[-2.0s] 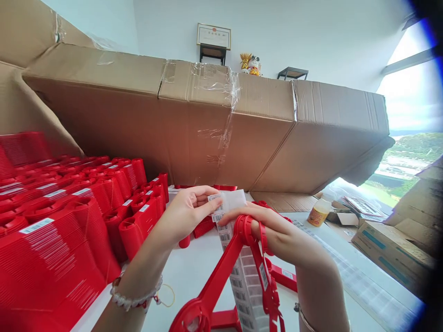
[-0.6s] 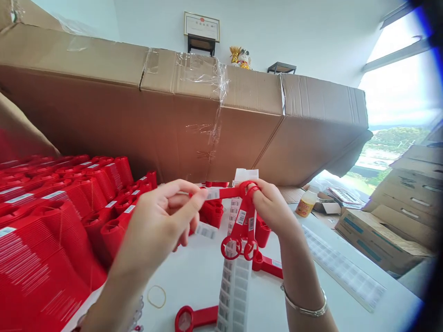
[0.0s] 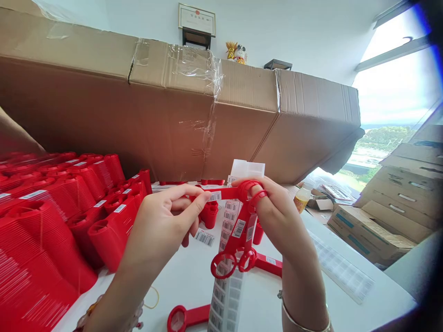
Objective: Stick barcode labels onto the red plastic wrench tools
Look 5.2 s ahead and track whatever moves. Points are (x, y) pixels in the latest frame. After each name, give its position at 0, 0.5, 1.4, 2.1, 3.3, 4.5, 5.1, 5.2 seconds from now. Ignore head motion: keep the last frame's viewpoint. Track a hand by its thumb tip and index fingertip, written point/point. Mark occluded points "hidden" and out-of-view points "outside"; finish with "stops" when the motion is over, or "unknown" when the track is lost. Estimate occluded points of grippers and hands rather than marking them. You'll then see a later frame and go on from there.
bunch of red plastic wrenches: (241, 219) (240, 223) (243, 215) (231, 216) (231, 216) (231, 230) (230, 228) (225, 228)
white barcode label sheet: (230, 258) (230, 255) (229, 244) (213, 246) (230, 251) (226, 255) (220, 254) (217, 252)
left hand: (208, 194)/(210, 205) (207, 194)/(209, 206) (174, 172)/(150, 186) (205, 189)/(164, 171) (160, 178)/(139, 168) (202, 198)/(201, 202) (197, 199)/(192, 187) (194, 195)/(181, 178)
right hand: (250, 187)/(232, 192) (250, 189)/(230, 192) (257, 179)/(239, 181) (248, 184)/(227, 187) (240, 185)/(240, 202) (241, 191)/(255, 208) (240, 188)/(247, 211) (238, 187)/(244, 211)

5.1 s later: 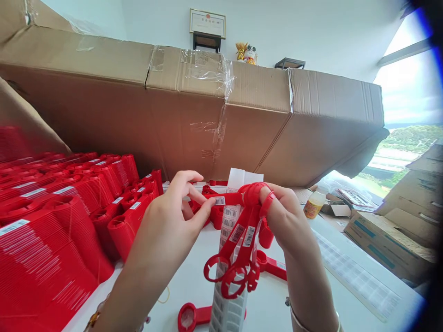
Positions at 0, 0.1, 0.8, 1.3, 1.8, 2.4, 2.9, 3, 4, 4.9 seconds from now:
bunch of red plastic wrenches: (242, 229) (237, 229) (228, 217) (249, 220) (259, 230) (253, 235) (246, 249) (244, 249) (253, 226) (254, 230)
white barcode label sheet: (232, 254) (229, 252) (213, 251) (235, 248) (247, 253) (243, 255) (243, 256) (241, 257) (234, 253) (235, 253)
left hand: (209, 199)/(204, 187) (206, 195)/(194, 178) (209, 179)/(182, 167) (181, 180)/(167, 172) (198, 219)/(193, 206) (191, 194)/(188, 194) (232, 212)/(222, 222) (232, 212)/(217, 222) (218, 200)/(213, 210) (218, 198)/(212, 209)
right hand: (252, 189)/(259, 213) (250, 188)/(256, 213) (243, 190)/(243, 209) (255, 189)/(249, 199) (264, 197)/(256, 212) (252, 211)/(250, 221) (248, 217)/(251, 234) (247, 218)/(246, 232) (260, 199)/(246, 200) (258, 202)/(245, 208)

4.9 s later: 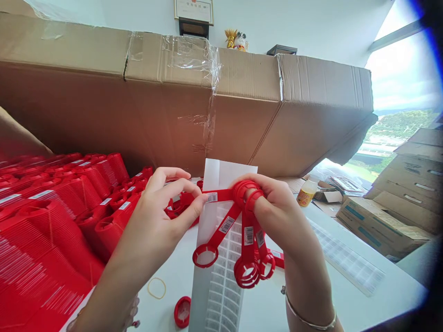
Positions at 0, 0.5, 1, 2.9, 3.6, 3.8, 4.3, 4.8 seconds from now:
bunch of red plastic wrenches: hidden hidden hidden (265, 210) (221, 216) (217, 210) (227, 204) (312, 278)
white barcode label sheet: (223, 247) (221, 246) (211, 241) (196, 251) stops
left hand: (203, 194)/(199, 205) (204, 192)/(197, 207) (209, 183)/(179, 188) (230, 193)/(236, 197) (246, 224)/(240, 224) (252, 242)/(247, 216) (237, 231)/(236, 211) (275, 289)/(274, 277)
right hand: (246, 195)/(232, 201) (245, 193)/(230, 197) (242, 189)/(223, 187) (253, 197)/(230, 193) (240, 195)/(224, 191) (234, 185)/(227, 188) (257, 193)/(265, 190) (312, 275)/(301, 257)

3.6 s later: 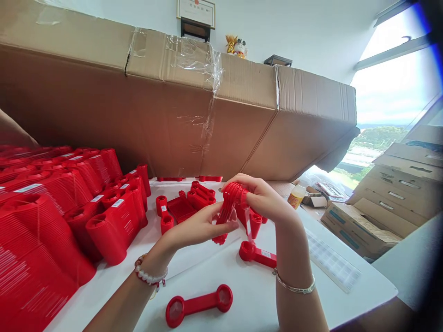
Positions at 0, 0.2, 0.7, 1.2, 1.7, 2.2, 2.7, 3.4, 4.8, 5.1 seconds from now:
bunch of red plastic wrenches: (230, 210) (231, 205) (237, 204) (279, 263) (301, 312) (291, 305) (281, 305) (267, 249) stops
white barcode label sheet: (187, 258) (187, 258) (187, 258) (187, 258) (187, 258) (187, 258) (187, 258) (187, 258) (187, 258) (218, 250)
left hand: (241, 223)/(235, 224) (247, 241)/(243, 216) (233, 230)/(232, 211) (267, 286)/(266, 275) (283, 318)/(281, 310) (275, 299)/(280, 306) (290, 313)/(280, 305) (247, 272)/(234, 251) (207, 306)/(210, 305) (199, 249)/(197, 245)
right hand: (236, 196)/(221, 192) (232, 186)/(225, 189) (252, 195)/(260, 192) (300, 273)/(290, 256) (311, 320)/(303, 306) (295, 323)/(293, 304) (295, 314)/(290, 315) (267, 251)/(275, 257) (263, 247)/(259, 230) (254, 261)/(245, 254)

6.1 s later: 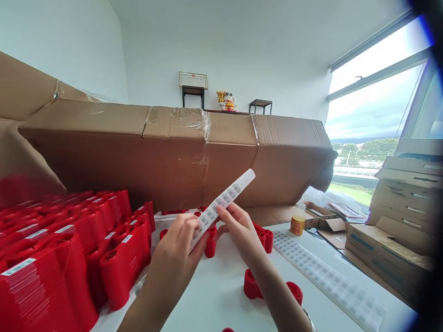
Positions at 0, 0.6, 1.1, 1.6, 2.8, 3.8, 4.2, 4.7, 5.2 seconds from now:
white barcode label sheet: (211, 215) (194, 221) (176, 232) (184, 229) (206, 230) (215, 218) (212, 224) (208, 229) (211, 223)
left hand: (203, 231)/(201, 231) (201, 218)/(198, 217) (192, 216)/(186, 219) (200, 218)/(196, 221) (211, 223)/(212, 225) (206, 230)/(195, 236) (210, 232)/(207, 237) (210, 231)/(202, 240) (207, 225)/(193, 230)
right hand: (215, 204)/(210, 212) (202, 204)/(197, 202) unknown

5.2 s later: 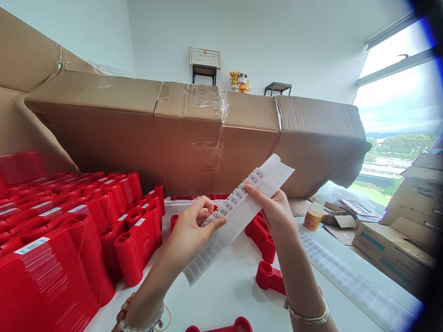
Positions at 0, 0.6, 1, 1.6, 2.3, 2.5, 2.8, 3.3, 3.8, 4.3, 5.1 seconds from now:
white barcode label sheet: (235, 214) (253, 197) (307, 187) (273, 207) (247, 218) (240, 222) (230, 224) (220, 226) (212, 216) (212, 211) (245, 193)
small stack of red plastic wrenches: (220, 329) (220, 329) outside (220, 326) (243, 243) (231, 241) (219, 234) (200, 237) (192, 234) (201, 224) (224, 201)
left hand: (227, 215)/(211, 219) (241, 229)/(215, 214) outside outside (245, 236)/(226, 239) (241, 239)/(232, 232) (232, 238)/(218, 244) (227, 233)/(210, 243) (181, 181)/(179, 187) (182, 187)/(176, 191) (207, 193)/(203, 199)
right hand: (245, 185)/(245, 185) (251, 184)/(252, 179) (304, 177)/(305, 172) (266, 183)/(262, 184) (239, 198)/(231, 195) (231, 204)/(224, 202) (236, 202)/(218, 204) (220, 212)/(219, 217) (209, 213)/(211, 218) (211, 210)/(213, 213) (246, 184)/(244, 192)

